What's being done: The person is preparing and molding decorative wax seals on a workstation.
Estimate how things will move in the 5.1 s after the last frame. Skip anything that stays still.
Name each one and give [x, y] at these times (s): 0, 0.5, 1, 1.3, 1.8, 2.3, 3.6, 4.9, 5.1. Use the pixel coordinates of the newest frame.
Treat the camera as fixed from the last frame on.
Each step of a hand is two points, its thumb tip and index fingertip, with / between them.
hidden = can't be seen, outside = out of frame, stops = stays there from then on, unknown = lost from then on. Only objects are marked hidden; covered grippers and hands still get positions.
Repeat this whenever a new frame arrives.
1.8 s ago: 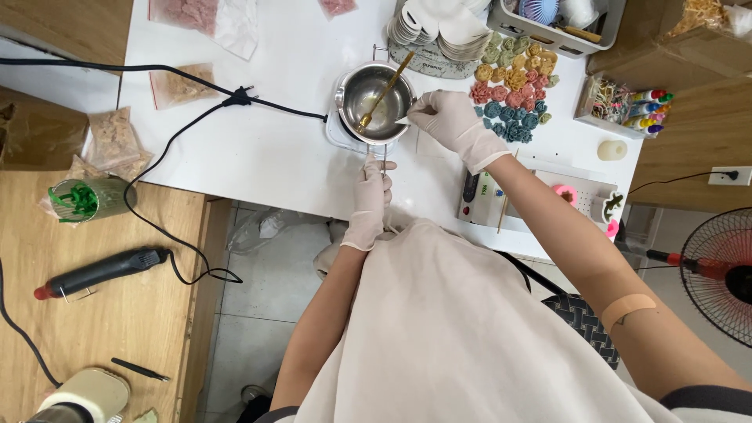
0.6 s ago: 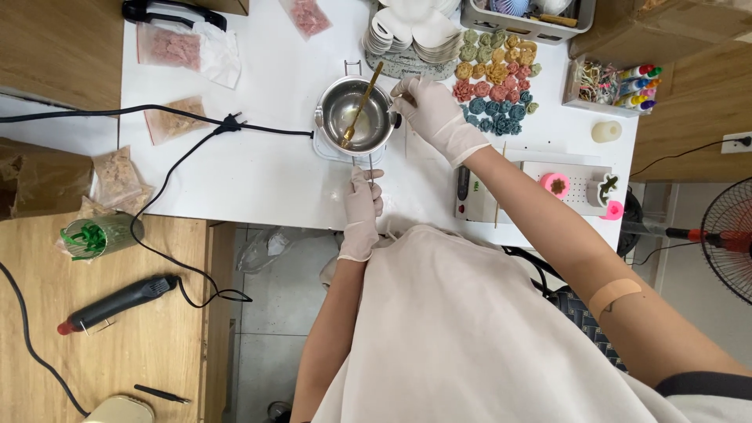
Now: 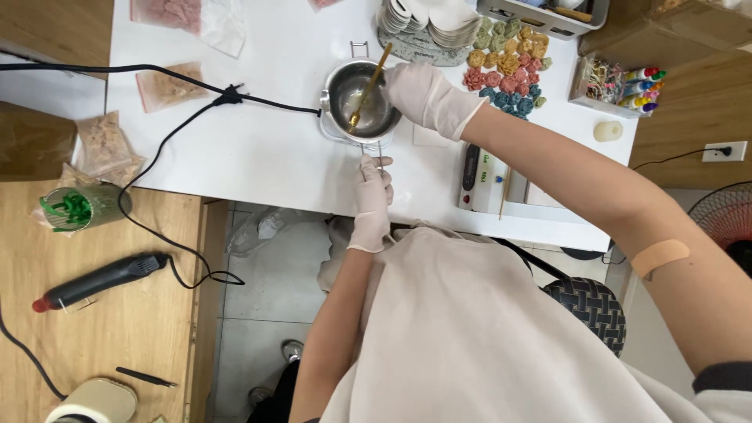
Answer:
small white scrap of paper: hidden hidden [383, 102] [394, 84] [402, 96] [411, 97] [425, 82] [439, 120] [448, 157]
right hand: [397, 92]/[398, 88] [393, 98]/[396, 94] [391, 104]/[392, 94] [404, 85]/[403, 78] [413, 97]/[414, 91] [417, 98]/[419, 94] [426, 91]/[430, 85] [444, 132]/[449, 126] [456, 162]/[452, 164]

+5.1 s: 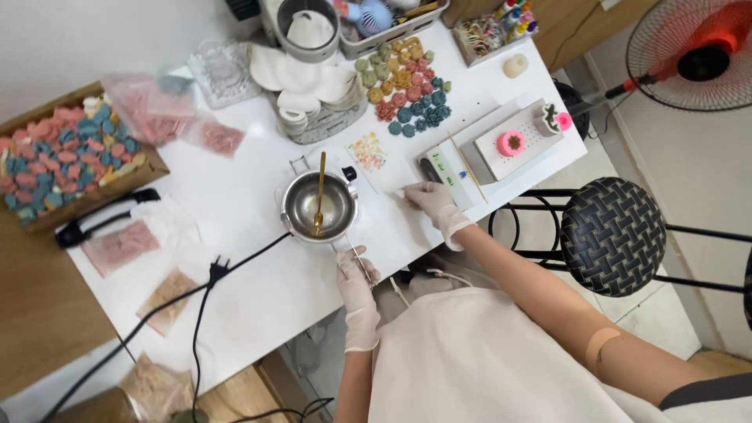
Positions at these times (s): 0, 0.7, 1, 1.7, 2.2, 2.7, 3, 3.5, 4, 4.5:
pink round silicone mold with dark filling: [510, 143] [510, 143] [510, 143] [510, 143] [510, 143] [524, 156] [529, 156] [541, 149] [555, 138] [569, 131]
left hand: [340, 254]/[364, 250] [334, 261]/[319, 261] [348, 257]/[310, 265] [543, 189]/[522, 173] [530, 184]/[514, 152] [527, 177]/[511, 149] [527, 171]/[513, 148] [533, 165]/[522, 143] [539, 156]/[532, 136] [545, 153]/[540, 131]
right hand: [408, 190]/[406, 192] [406, 204]/[401, 199] [407, 204]/[398, 197] [619, 151]/[614, 116] [584, 166]/[596, 126] [559, 186]/[562, 174] [551, 185]/[556, 174] [553, 178]/[555, 168] [553, 176]/[558, 166] [557, 176]/[563, 167]

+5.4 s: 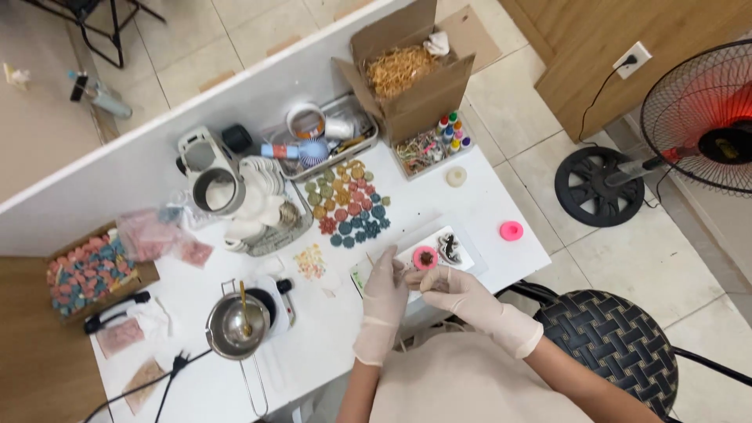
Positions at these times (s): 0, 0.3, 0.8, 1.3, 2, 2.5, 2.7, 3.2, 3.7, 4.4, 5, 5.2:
left hand: [399, 273]/[394, 247] [396, 273]/[382, 244] [397, 263]/[381, 238] [394, 259]/[379, 237] [404, 261]/[391, 239] [407, 264]/[395, 242] [404, 274]/[393, 251] [411, 284]/[395, 251] [416, 271]/[402, 243] [412, 270]/[395, 243] [405, 270]/[385, 246] [405, 271]/[385, 247]
right hand: [427, 297]/[427, 292] [420, 285]/[422, 282] [430, 282]/[429, 278] [427, 278]/[426, 274] [432, 273]/[432, 271] [442, 266]/[442, 264] [449, 259]/[447, 250] [433, 277]/[421, 233] [428, 267]/[417, 232] [429, 261]/[400, 239] [428, 257]/[401, 249] [425, 258]/[401, 250]

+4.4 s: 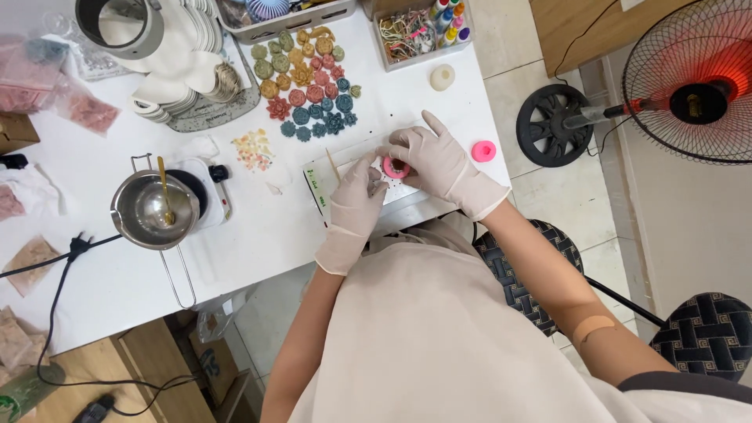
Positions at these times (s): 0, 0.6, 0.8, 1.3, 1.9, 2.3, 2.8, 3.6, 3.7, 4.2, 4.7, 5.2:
pink round silicone mold with dark filling: [396, 166] [398, 167] [397, 168] [403, 155] [478, 111] [499, 119] [481, 129] [479, 136] stops
left hand: [384, 187]/[373, 152] [377, 186]/[360, 153] [377, 187]/[360, 154] [378, 188]/[362, 155] [380, 190]/[369, 157] [384, 190]/[373, 157] [386, 188]/[374, 156] [387, 187]/[375, 154] [392, 186]/[381, 152] [417, 184]/[413, 144] [422, 177]/[422, 138] [425, 175]/[428, 139]
right hand: [406, 181]/[381, 149] [405, 177]/[379, 161] [403, 177]/[378, 162] [407, 163]/[396, 148] [484, 125]/[470, 103] [499, 133]/[492, 109] [479, 145]/[478, 118] [482, 139]/[485, 109] [483, 132]/[488, 104] [446, 198]/[455, 146] [432, 189]/[443, 143] [431, 184]/[443, 140]

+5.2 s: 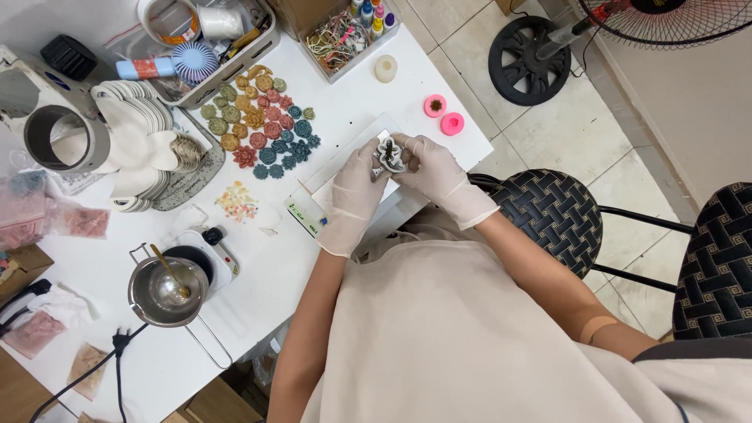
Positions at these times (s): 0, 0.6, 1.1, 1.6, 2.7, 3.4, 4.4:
white silicone mold with dark filling: [389, 154] [398, 136] [428, 86] [432, 77] [428, 74] hidden [425, 73]
thin wooden stick: [311, 197] [311, 197] [311, 197] [311, 197] [311, 197] [311, 197] [337, 199]
left hand: [387, 174]/[376, 140] [392, 158]/[384, 120] [415, 109]/[415, 70] [419, 100]/[419, 72] [408, 88]/[410, 71] [304, 209]/[293, 198] [369, 234]/[363, 243]
right hand: [396, 181]/[390, 135] [401, 168]/[400, 120] [427, 115]/[434, 69] [430, 94]/[438, 62] [426, 98]/[433, 64] [386, 108]/[378, 70] [357, 182]/[345, 161]

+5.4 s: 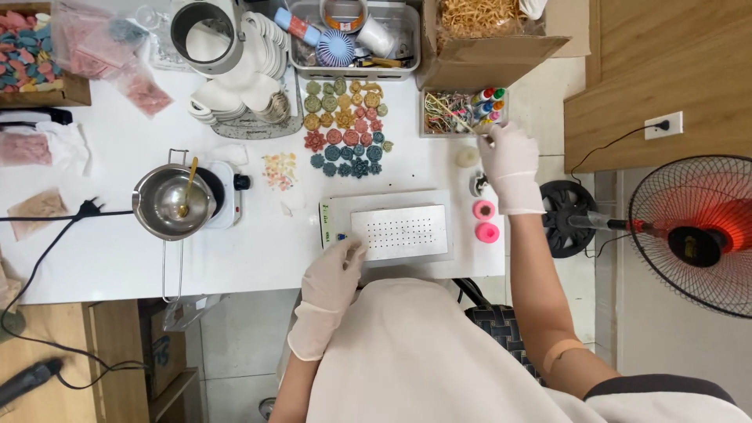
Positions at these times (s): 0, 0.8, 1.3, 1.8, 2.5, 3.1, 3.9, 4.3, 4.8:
small zip bag of pink wax pieces: [146, 95] [146, 95] [146, 95] [146, 95] [146, 95] [146, 95] [146, 95] [142, 85] [101, 13]
black hot plate knob: [241, 182] [241, 182] [241, 182] [261, 188] [262, 196] [260, 183] stops
left hand: [363, 251]/[357, 245] [362, 270]/[351, 262] [275, 190]/[267, 186] [283, 184]/[284, 176] [280, 183]/[276, 182] [275, 203]/[301, 210] [156, 85]/[138, 95] [176, 103]/[162, 103] [160, 30]/[127, 24]
right hand: [478, 138]/[479, 133] [435, 124]/[434, 112] [420, 190]/[414, 174] [432, 214]/[432, 197] [437, 226]/[438, 209] [427, 200]/[423, 184] [340, 200]/[341, 181] [317, 216]/[322, 197] [325, 232]/[332, 217]

